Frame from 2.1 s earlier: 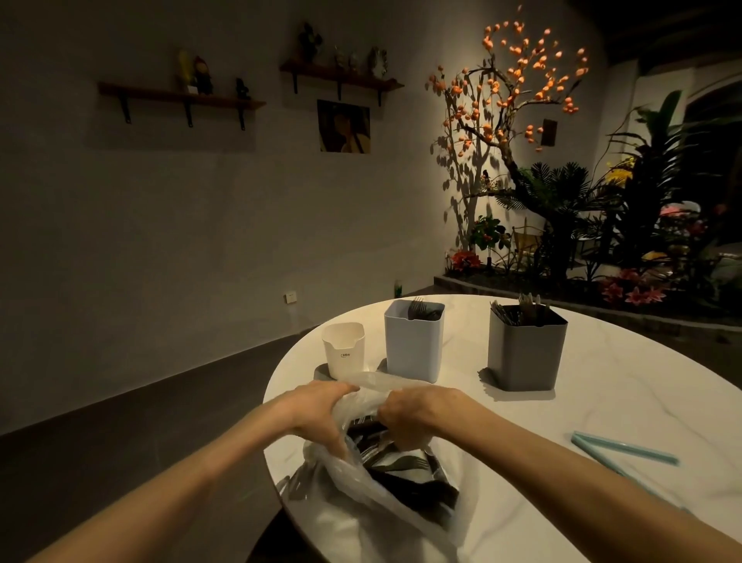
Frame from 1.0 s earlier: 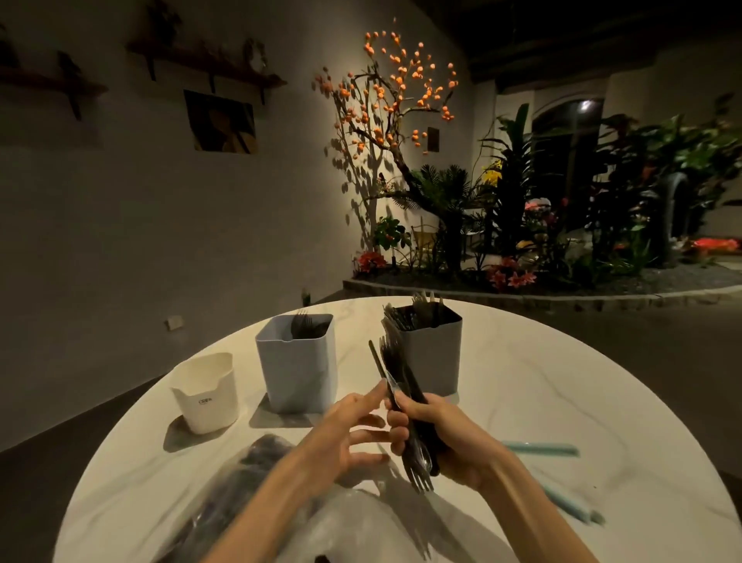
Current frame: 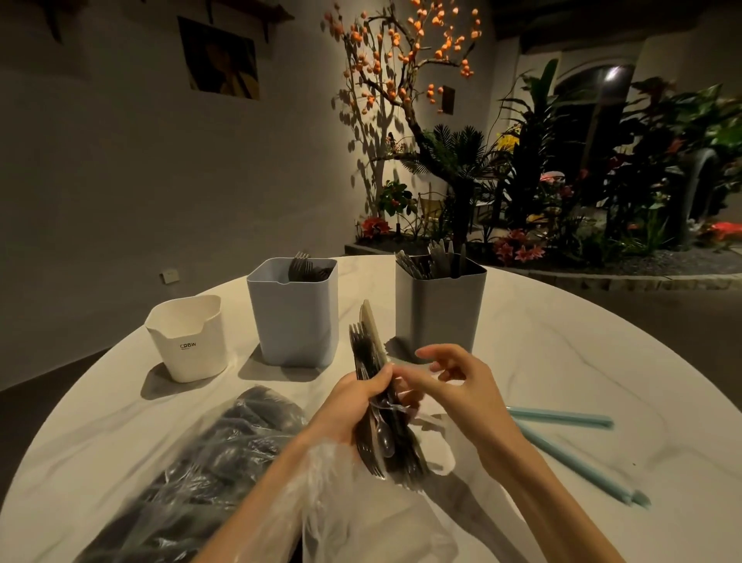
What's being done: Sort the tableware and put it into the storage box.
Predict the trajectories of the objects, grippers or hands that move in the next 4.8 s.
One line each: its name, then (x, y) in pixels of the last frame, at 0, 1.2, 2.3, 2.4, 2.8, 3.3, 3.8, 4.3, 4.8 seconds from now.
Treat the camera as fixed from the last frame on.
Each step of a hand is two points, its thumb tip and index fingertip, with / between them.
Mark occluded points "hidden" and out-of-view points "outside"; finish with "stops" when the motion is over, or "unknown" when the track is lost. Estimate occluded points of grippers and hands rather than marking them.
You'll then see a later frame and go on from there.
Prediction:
small bunch of black plastic forks: (380, 406) (378, 409) (361, 377) (362, 376) (360, 377) (357, 377) (357, 377) (356, 378) (363, 373)
dark plastic knife: (376, 346) (495, 354) (460, 237) (453, 262) hidden hidden hidden hidden hidden
left hand: (394, 366)/(408, 377) (399, 372)/(407, 382) (374, 342)/(383, 343) (375, 343)/(384, 343) (375, 346)/(384, 348) (371, 350)/(381, 352) (372, 355)/(382, 358) (374, 356)/(384, 360) (368, 333)/(382, 337)
right hand: (404, 362)/(417, 350) (465, 319)/(478, 360) (448, 211)/(463, 205) (447, 214)/(454, 218) (451, 201)/(450, 214) (410, 266)/(430, 222) (394, 256)/(415, 239) (404, 243)/(417, 233) (365, 355)/(377, 359)

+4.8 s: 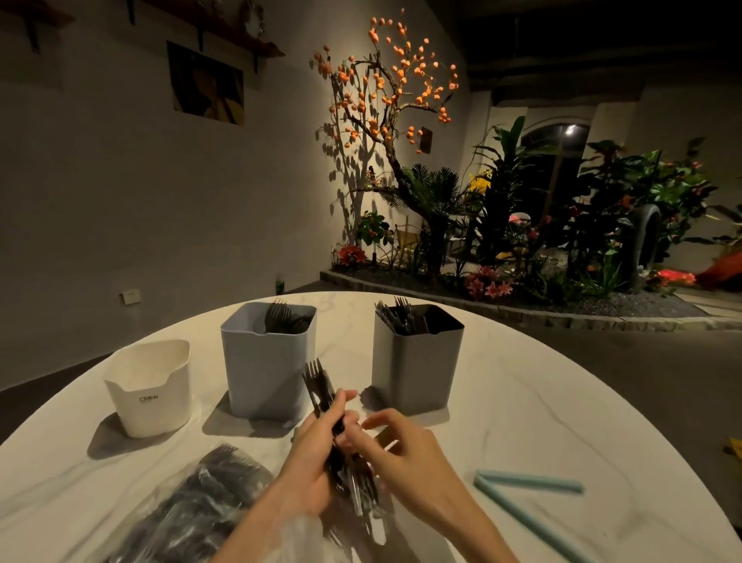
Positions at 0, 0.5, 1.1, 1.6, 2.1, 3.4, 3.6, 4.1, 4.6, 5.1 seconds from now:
small bunch of black plastic forks: (340, 435) (341, 438) (349, 452) (364, 469) (357, 465) (346, 439) (345, 441) (328, 430) (328, 429) (364, 468)
small clear plastic spoons: (365, 501) (371, 453) (396, 440) (430, 406) (423, 407) (412, 440) (427, 423) (397, 451) (435, 443) (443, 427)
left hand: (347, 392)/(361, 395) (351, 393)/(359, 399) (353, 406)/(379, 415) (378, 425)/(387, 432) (371, 425)/(385, 430) (352, 396)/(360, 404) (342, 394)/(356, 408) (327, 389)/(338, 400) (324, 386)/(337, 401) (406, 424)/(397, 463)
right hand: (345, 424)/(356, 425) (368, 451)/(354, 460) (402, 425)/(391, 464) (419, 397)/(397, 404) (412, 411)/(384, 413) (374, 452)/(384, 477) (391, 430)/(395, 442) (374, 468)/(373, 480) (423, 470)/(423, 471) (435, 437)/(431, 439)

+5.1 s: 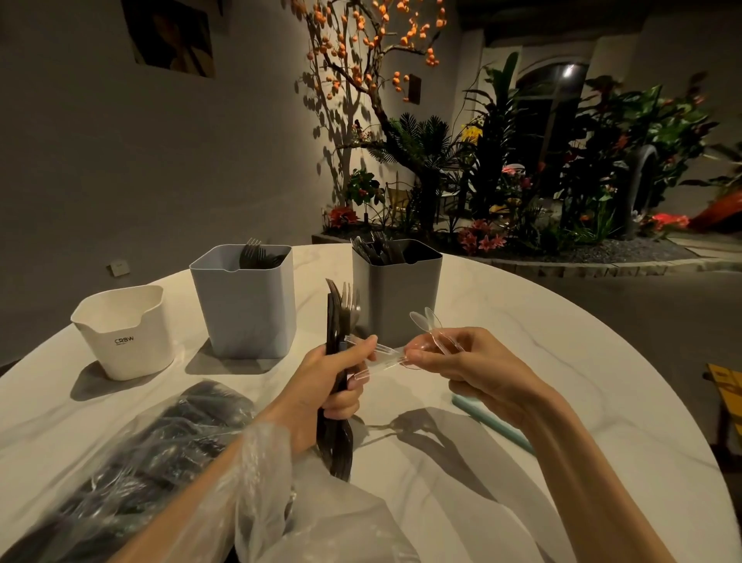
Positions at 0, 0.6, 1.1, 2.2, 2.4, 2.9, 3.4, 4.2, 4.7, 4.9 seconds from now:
small bunch of black plastic forks: (336, 383) (335, 388) (341, 386) (102, 249) (6, 219) (50, 248) (47, 279) (40, 279) (277, 319) (342, 355)
small clear plastic spoons: (415, 342) (411, 348) (393, 330) (151, 262) (101, 262) (88, 272) (107, 297) hidden hidden hidden
left hand: (378, 342)/(369, 376) (372, 342)/(400, 385) (376, 354)/(390, 369) (147, 231)/(152, 258) (61, 206)/(56, 226) (92, 243)/(100, 230) (90, 267)/(94, 272) (55, 230)/(78, 238) (290, 274)/(313, 287) (341, 319)/(367, 326)
right hand: (408, 352)/(405, 357) (400, 358)/(399, 360) (373, 322)/(363, 347) (127, 283)/(137, 303) (66, 245)/(66, 261) (71, 268)/(59, 255) (97, 308)/(105, 296) (79, 211)/(85, 235) (264, 325)/(271, 308) (345, 356)/(338, 340)

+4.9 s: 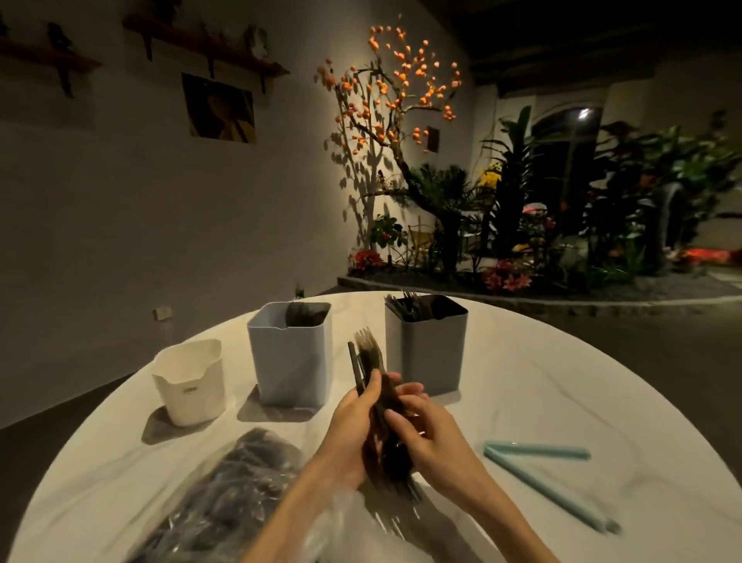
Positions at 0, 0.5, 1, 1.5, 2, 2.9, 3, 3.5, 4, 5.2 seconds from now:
small bunch of black plastic forks: (383, 409) (402, 405) (387, 412) (424, 393) (445, 398) (421, 425) (421, 428) (422, 388) (282, 245) (281, 309)
left hand: (381, 375)/(403, 381) (372, 388)/(386, 376) (355, 376)/(383, 379) (377, 390)/(389, 389) (415, 433)/(431, 445) (425, 408)/(427, 385) (424, 406)/(425, 386) (370, 376)/(384, 381) (249, 290)/(260, 289) (245, 303)/(255, 297)
right hand: (386, 410)/(379, 394) (409, 389)/(408, 405) (386, 427)/(390, 444) (424, 395)/(418, 402) (430, 378)/(430, 393) (396, 400)/(394, 382) (396, 397)/(389, 389) (385, 363)/(401, 398) (278, 220)/(265, 262) (280, 286)/(283, 279)

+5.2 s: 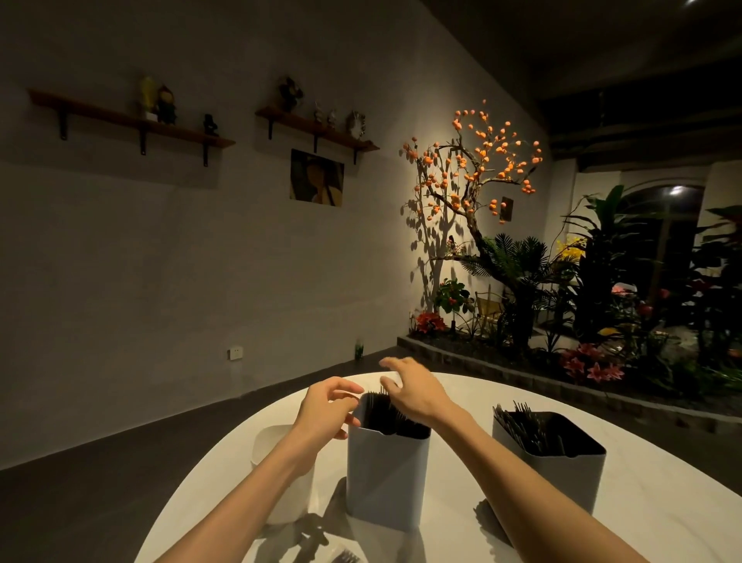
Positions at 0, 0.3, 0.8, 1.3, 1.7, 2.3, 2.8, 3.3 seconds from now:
left hand: (350, 399)/(361, 394) (356, 418)/(369, 414) outside outside outside outside outside outside
right hand: (381, 380)/(382, 369) (394, 375)/(385, 367) outside outside outside outside outside outside

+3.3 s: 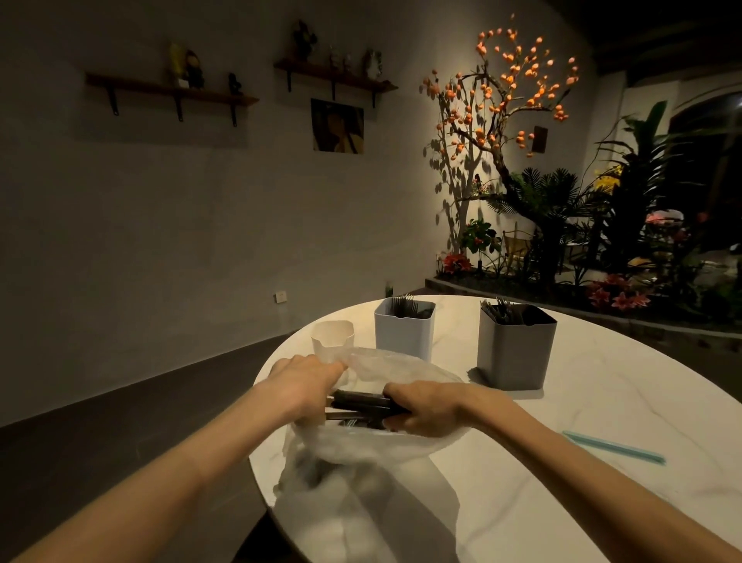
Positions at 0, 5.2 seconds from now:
translucent white plastic bag: (377, 412) (402, 449)
thick bunch of black plastic forks: (369, 405) (517, 402)
right hand: (385, 418)/(384, 412) (478, 379)/(495, 391)

